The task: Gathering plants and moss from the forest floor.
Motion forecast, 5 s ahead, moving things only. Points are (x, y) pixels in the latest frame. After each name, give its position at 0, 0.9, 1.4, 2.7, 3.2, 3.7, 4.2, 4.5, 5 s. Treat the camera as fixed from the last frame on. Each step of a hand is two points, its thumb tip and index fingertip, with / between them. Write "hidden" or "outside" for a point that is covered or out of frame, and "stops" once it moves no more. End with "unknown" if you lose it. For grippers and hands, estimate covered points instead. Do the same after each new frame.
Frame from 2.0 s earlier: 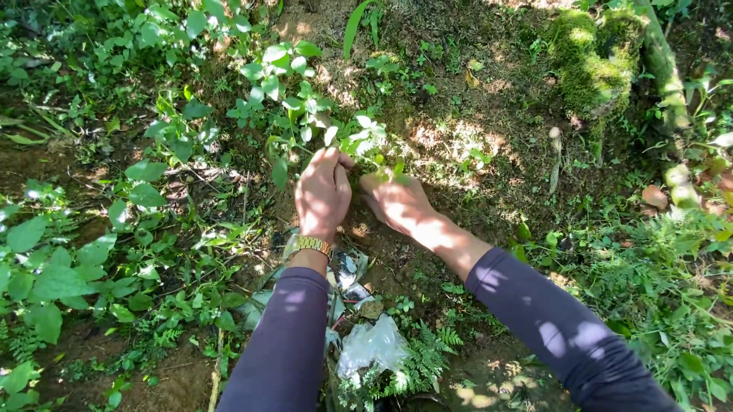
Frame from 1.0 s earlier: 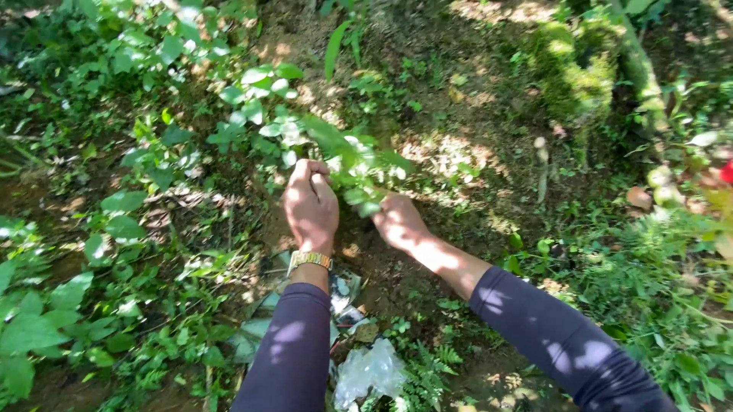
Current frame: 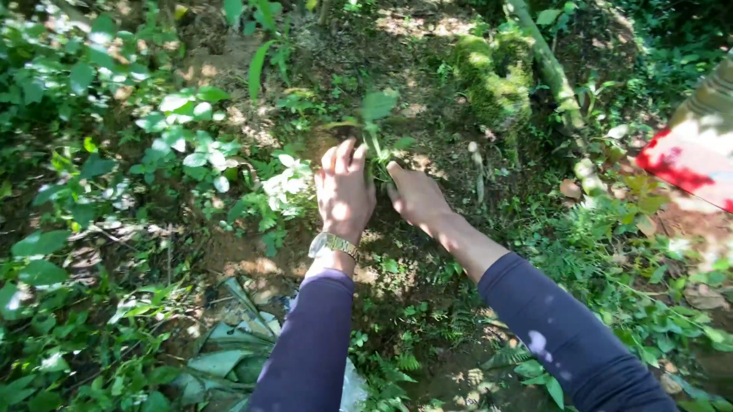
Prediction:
pale leafy weed clump: (284, 190) (284, 190) (284, 190) (284, 190) (284, 190) (284, 190) (284, 190) (280, 181) (264, 183)
left hand: (364, 174)/(359, 146) (350, 178)/(354, 166) (370, 182)/(373, 177) (394, 174)/(401, 172) (365, 160)/(374, 159) (261, 211)/(270, 205) (207, 242)/(221, 237) (265, 208)/(271, 209) (202, 224)/(216, 221)
right hand: (390, 189)/(402, 170) (430, 165)/(441, 165) (413, 195)/(422, 213) (443, 78)/(463, 48) (465, 64)/(471, 56) (307, 127)/(304, 102) (331, 184)/(324, 164) (299, 209)/(294, 184) (299, 176)/(293, 173)

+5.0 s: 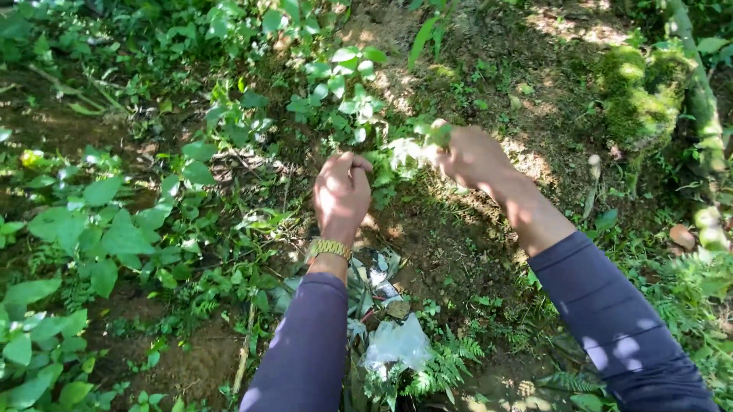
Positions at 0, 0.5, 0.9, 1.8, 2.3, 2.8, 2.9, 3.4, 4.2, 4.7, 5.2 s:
pale leafy weed clump: (407, 151) (430, 139) hidden hidden hidden hidden hidden hidden hidden hidden hidden
small ferny sprig: hidden hidden (381, 166) (423, 146) (439, 265) hidden hidden hidden hidden hidden hidden
round-leaved plant: (346, 86) (346, 86) (346, 86) (346, 86) (346, 86) (346, 86) (346, 86) (337, 82) (337, 88) (311, 129) (287, 149)
left hand: (354, 168)/(363, 170) (359, 169)/(366, 172) (344, 174)/(351, 175) (347, 178)/(355, 178) (365, 178)/(371, 181) (332, 169)/(335, 166) (332, 170)/(332, 165) (332, 171)/(334, 167) (317, 174)/(319, 169) (303, 186)/(306, 181) (302, 182)/(279, 174)
right hand: (437, 153)/(429, 150) (431, 148)/(429, 156) (384, 201)/(387, 199) (425, 149)/(437, 147) (408, 160)/(431, 151) (368, 145)/(373, 125) (366, 142)/(366, 135) (366, 88)/(369, 85) (356, 128)/(358, 113) (330, 135)/(339, 125) (310, 130)/(315, 125)

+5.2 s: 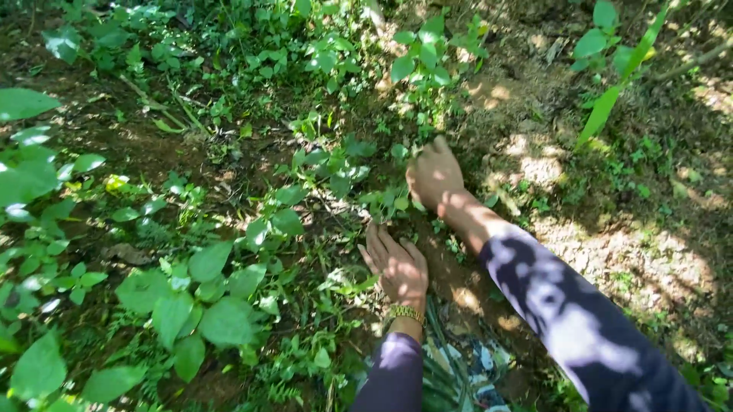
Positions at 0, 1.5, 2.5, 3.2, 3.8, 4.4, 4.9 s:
upright leafy weed: (426, 59) (442, 54) (445, 82) (409, 161) (409, 161) (409, 161) hidden
tuft of small weeds: hidden hidden hidden (428, 108) (410, 107) (397, 129) (350, 156)
left hand: (403, 240)/(377, 227) (394, 227)/(374, 221) (394, 233)/(376, 230) stops
right hand: (421, 183)/(428, 177) (444, 95)/(450, 83) (445, 109)/(449, 116) (402, 152)/(404, 150) (438, 97)/(443, 77) (428, 116)/(439, 122) (367, 178)/(346, 146)

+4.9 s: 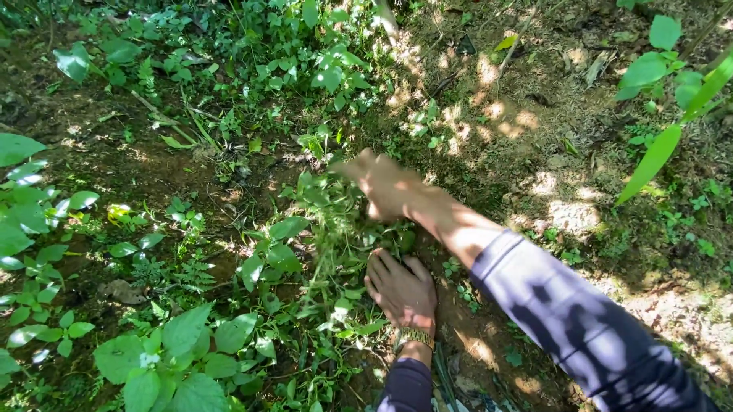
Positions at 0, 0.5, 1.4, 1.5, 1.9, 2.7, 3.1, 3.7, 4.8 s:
broad-leaved seedling: (655, 63) (655, 63) (655, 63) (655, 63) (693, 75) outside hidden hidden hidden
left hand: (406, 254)/(376, 249) (403, 253)/(375, 247) (406, 250)/(379, 238) (415, 251)/(388, 235) (652, 196)/(623, 156) (686, 221)/(644, 165) outside outside outside
right hand: (371, 194)/(348, 158) (393, 151)/(402, 140) (635, 110)/(652, 81) (676, 124)/(702, 103) (662, 73)/(686, 52) outside outside outside outside

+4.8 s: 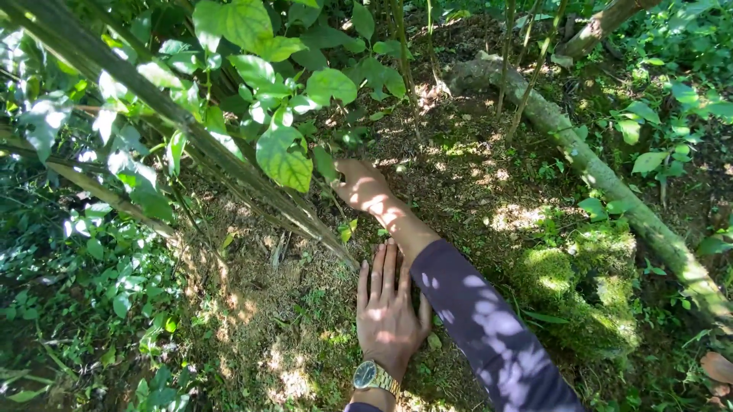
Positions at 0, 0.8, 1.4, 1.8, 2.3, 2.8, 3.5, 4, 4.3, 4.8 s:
dark green leafy sprig: (355, 137) (355, 137) (355, 137) (361, 130) (420, 162) (672, 238) hidden hidden hidden hidden
left hand: (426, 297)/(403, 256) (425, 296)/(405, 257) (415, 291)/(398, 254) (428, 297)/(403, 258) (426, 280)/(414, 246) (439, 299)/(428, 262) outside outside outside outside
right hand: (335, 184)/(330, 166) (294, 166)/(313, 172) (333, 133)/(341, 139) (316, 146)/(315, 139) (413, 177)/(410, 173) (655, 221)/(649, 219) outside outside outside outside

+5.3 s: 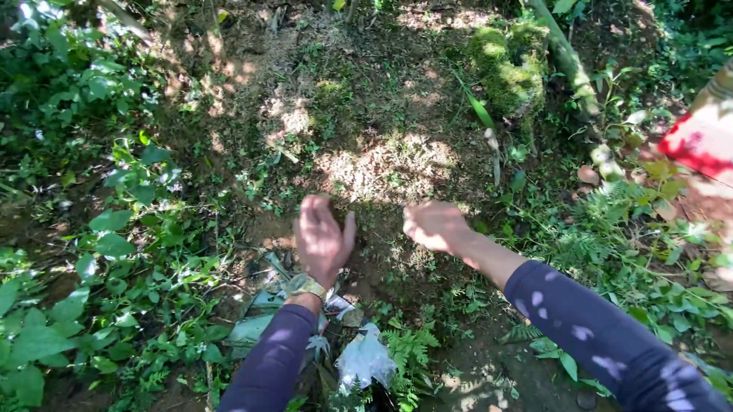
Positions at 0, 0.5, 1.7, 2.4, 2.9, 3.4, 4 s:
handful of green weeds: hidden hidden (103, 266) (121, 235) (76, 270) (110, 226) (123, 237)
left hand: (351, 214)/(334, 201) (357, 288)/(344, 287) outside outside (88, 393)/(64, 381) (70, 403)/(44, 392) (104, 380)/(87, 372)
right hand: (413, 222)/(418, 232) (376, 246)/(379, 251) (164, 344)/(177, 336) (177, 253)/(181, 254) (126, 313)/(150, 281) (154, 252)/(152, 259) (136, 276)/(143, 264)

